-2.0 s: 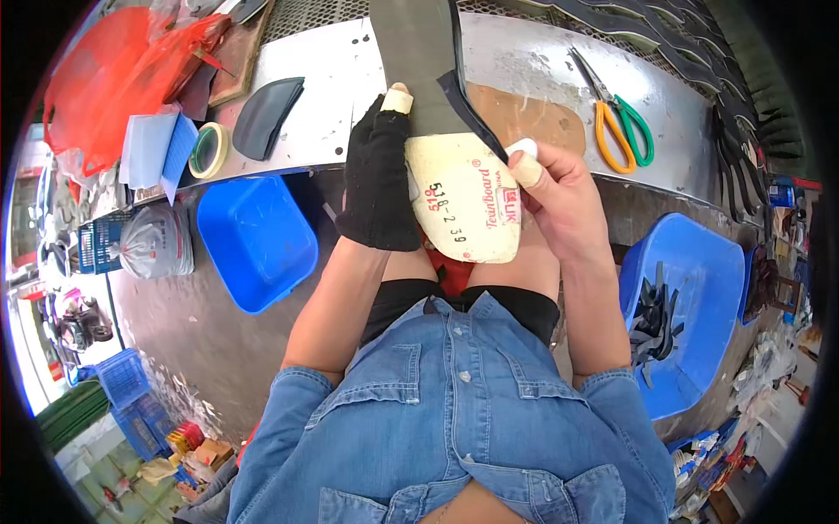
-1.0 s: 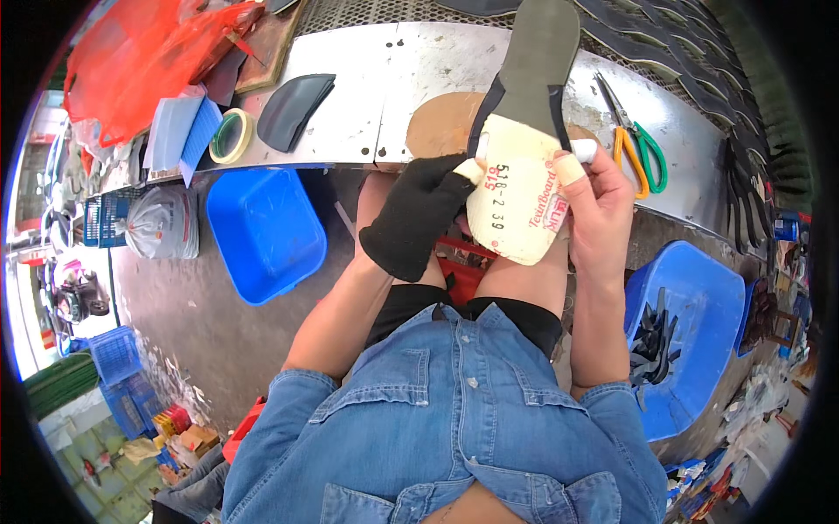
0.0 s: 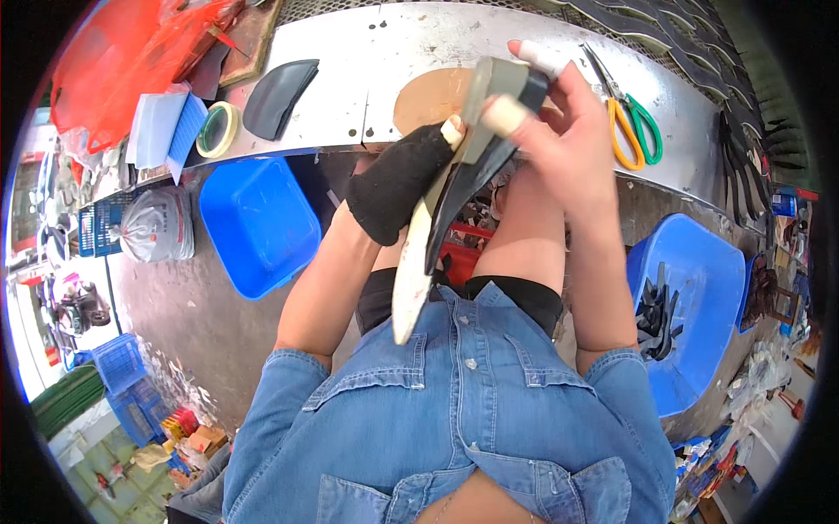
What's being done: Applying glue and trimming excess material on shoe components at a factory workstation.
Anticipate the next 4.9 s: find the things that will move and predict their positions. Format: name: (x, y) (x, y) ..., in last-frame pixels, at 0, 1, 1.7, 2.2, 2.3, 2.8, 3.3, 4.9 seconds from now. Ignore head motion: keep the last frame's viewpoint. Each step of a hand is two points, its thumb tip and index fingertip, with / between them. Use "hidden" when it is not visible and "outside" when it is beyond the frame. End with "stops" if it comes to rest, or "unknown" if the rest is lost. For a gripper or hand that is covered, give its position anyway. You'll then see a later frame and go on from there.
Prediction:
black and olive shoe sole with cream printed board: (452, 190) (318, 163) (299, 213) (322, 220) (320, 222) (317, 227) (316, 226) (515, 74)
scissors with yellow and green handles: (620, 105) (620, 104) (495, 249) (489, 265) (491, 257) (487, 262) (494, 263) (620, 103)
left hand: (451, 119)/(479, 134) (357, 200)/(375, 129) (378, 233)/(342, 179) (374, 243)/(363, 206) (367, 244)/(362, 207) (347, 261)/(354, 208) (347, 275)/(355, 203) (408, 122)/(386, 96)
right hand: (492, 117)/(513, 52) (640, 140)/(649, 123) (493, 286)/(506, 240) (490, 295)/(498, 256) (488, 291)/(499, 251) (485, 300)/(496, 258) (497, 295)/(509, 254) (542, 142)/(567, 95)

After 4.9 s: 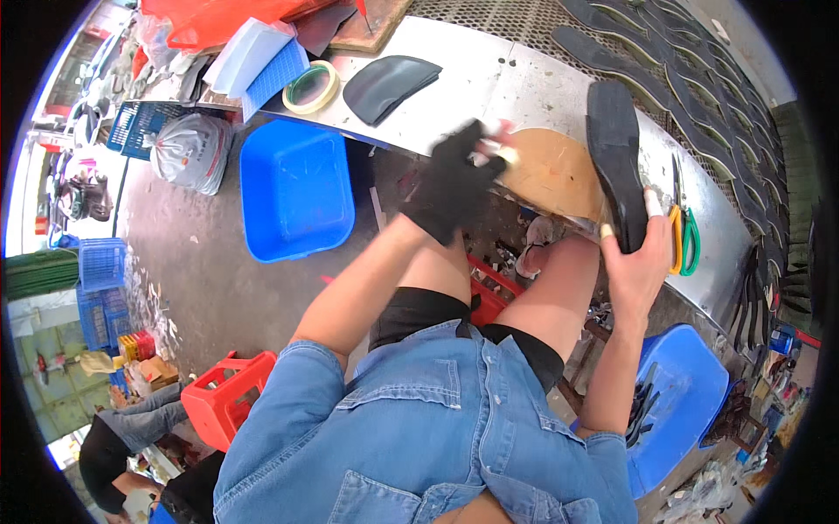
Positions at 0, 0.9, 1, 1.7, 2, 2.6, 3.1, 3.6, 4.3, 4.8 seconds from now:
black and olive shoe sole with cream printed board: (616, 164) (623, 163) (623, 163) (654, 173) (649, 197) (627, 209) (598, 250) (583, 242) (581, 249) (596, 227)
dark rounded leather toe piece: (387, 86) (421, 83) (436, 80) (480, 141) (510, 144) (522, 139) (547, 141) (526, 148) (574, 120) (594, 113)
left hand: (508, 167)/(494, 132) (366, 113)/(379, 108) (362, 115)/(382, 117) (437, 115)/(464, 111) (468, 106)/(499, 110) (497, 104)/(522, 104) (505, 88)/(561, 105) (492, 89)/(556, 115) (528, 145)/(538, 135) (551, 177)/(556, 138)
right hand: (612, 229)/(647, 196) (435, 101)/(437, 86) (450, 98)/(455, 84) (651, 205)/(644, 184) (659, 224)/(642, 196) (634, 243)/(621, 208) (619, 269)/(606, 240) (599, 260)/(590, 235) (651, 208)/(618, 192) (631, 203)/(622, 186)

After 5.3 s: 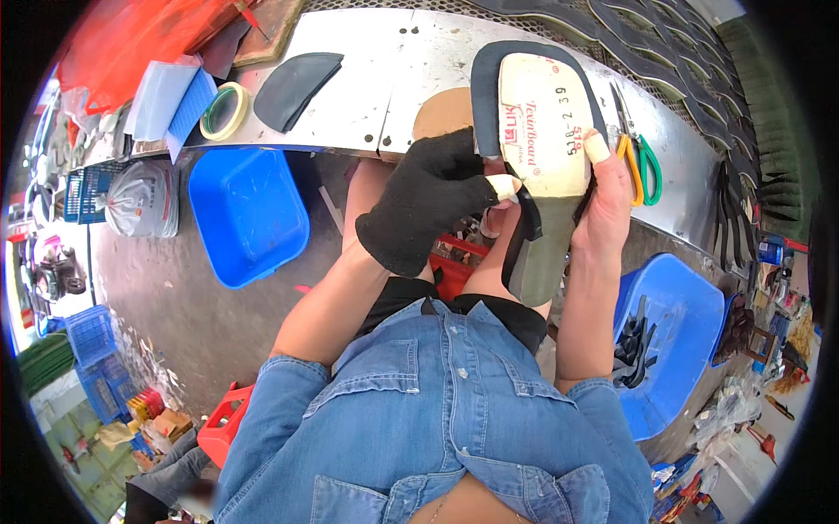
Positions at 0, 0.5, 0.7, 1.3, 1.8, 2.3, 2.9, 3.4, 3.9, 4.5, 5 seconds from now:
black and olive shoe sole with cream printed board: (548, 181) (533, 157) (530, 144) (542, 160) (574, 136) (550, 155) (508, 194) (489, 173) (483, 176) (483, 173) (492, 169)
dark rounded leather toe piece: (490, 85) (449, 62) (452, 52) (475, 63) (514, 37) (541, 56) (541, 107) (492, 64) (483, 70) (487, 66) (497, 61)
left hand: (507, 185)/(517, 156) (465, 105)/(478, 101) (450, 89)/(467, 88) (474, 93)/(486, 78) (509, 165)/(507, 148) (569, 168)/(535, 106) (524, 188)/(514, 136) (503, 119)/(496, 104) (480, 135)/(484, 101) (500, 123)/(484, 86) (511, 120)/(495, 81)
right hand: (592, 136)/(574, 122) (564, 171)/(555, 139) (537, 187)/(534, 155) (572, 209)/(528, 184) (573, 179)/(569, 152) (560, 201)/(514, 194) (592, 133)/(600, 122) (600, 166)/(619, 135) (538, 199)/(538, 168) (535, 166)/(541, 149) (547, 169)/(547, 145)

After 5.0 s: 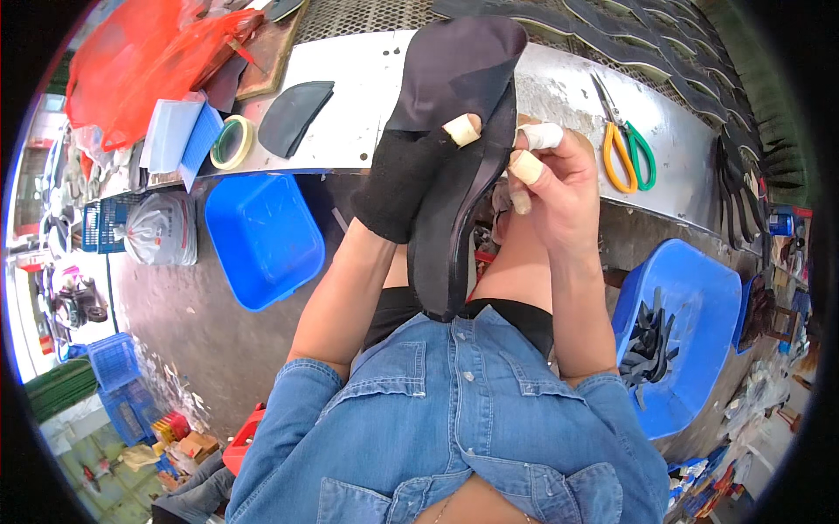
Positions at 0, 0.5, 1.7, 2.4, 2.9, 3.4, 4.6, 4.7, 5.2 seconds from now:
black and olive shoe sole with cream printed board: (465, 170) (467, 168) (465, 167) (473, 154) (460, 156) (477, 141) (455, 140) (455, 134) (450, 141)
dark rounded leather toe piece: (456, 71) (459, 69) (455, 70) (464, 61) (457, 56) (465, 45) (451, 33) (449, 26) (446, 35)
left hand: (475, 123)/(463, 89) (474, 120)/(463, 92) (480, 109)/(464, 91) (488, 103)/(472, 90) (472, 98)/(464, 92) (487, 93)/(468, 91) (470, 73)/(461, 69) (476, 72)/(465, 59) (469, 74)/(457, 67)
right hand: (514, 162)/(513, 140) (515, 154)/(515, 140) (514, 137)/(527, 134) (521, 141)/(528, 115) (510, 133)/(520, 127) (505, 129)/(523, 115) (516, 137)/(528, 128) (517, 126)/(532, 112) (515, 135)/(514, 120)

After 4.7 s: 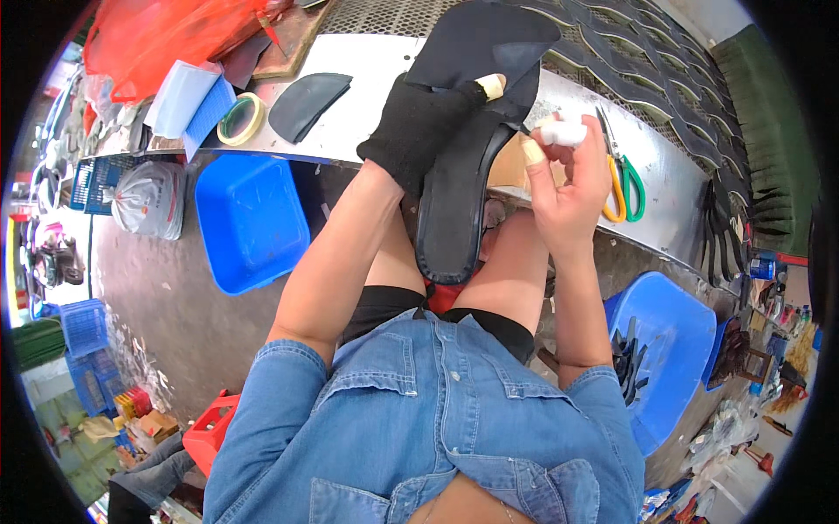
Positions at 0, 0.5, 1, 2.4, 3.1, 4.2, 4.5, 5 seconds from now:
black and olive shoe sole with cream printed board: (469, 144) (464, 150) (461, 169) (472, 190) (469, 167) (434, 166) (418, 163) (376, 169)
dark rounded leather toe piece: (482, 45) (478, 52) (497, 70) (498, 92) (444, 70) (399, 59) (374, 56) (346, 52)
left hand: (500, 91)/(489, 77) (492, 92)/(480, 83) (501, 109)/(491, 103) (488, 163)/(479, 127) (466, 119)/(466, 100) (402, 94)/(426, 130) (385, 88)/(410, 129) (389, 119)/(412, 134)
right hand: (527, 146)/(544, 134) (524, 154)/(526, 139) (553, 193)/(563, 180) (541, 174)/(549, 136) (514, 156)/(508, 138) (461, 188)/(467, 183) (457, 185)/(460, 181) (422, 206)/(424, 197)

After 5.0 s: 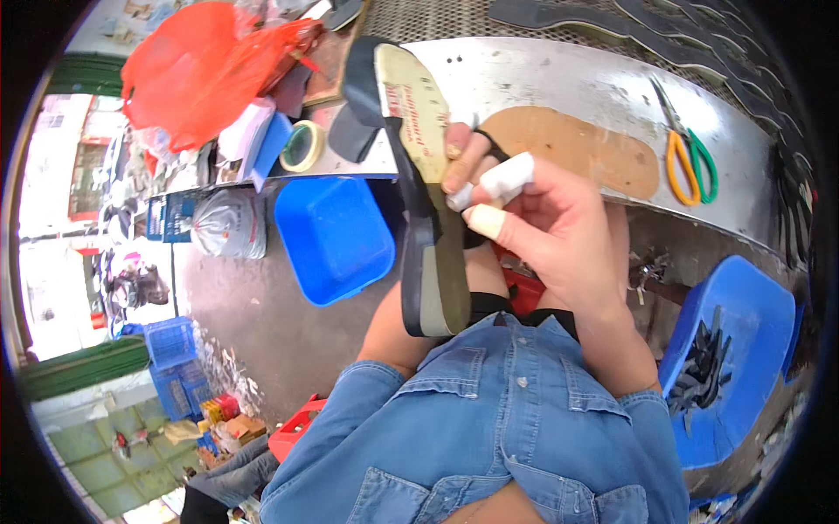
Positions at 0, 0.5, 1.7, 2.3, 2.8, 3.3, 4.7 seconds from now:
black and olive shoe sole with cream printed board: (422, 190) (433, 190) (491, 181) (502, 159) (517, 148) (502, 144) (503, 162)
dark rounded leather toe piece: (362, 81) (383, 94) (460, 73) (475, 58) (498, 59) (482, 63) (474, 73)
left hand: (423, 137)/(452, 147) (431, 154)/(455, 157) (476, 109)/(505, 119) (499, 102)/(486, 96) (509, 119)/(506, 108) (484, 111)/(496, 95) (472, 109)/(485, 94)
right hand: (469, 223)/(471, 213) (451, 204)/(459, 191) (493, 189)/(514, 141) (519, 156)/(551, 134) (549, 143)/(550, 132) (537, 144)/(539, 129) (528, 164)/(518, 146)

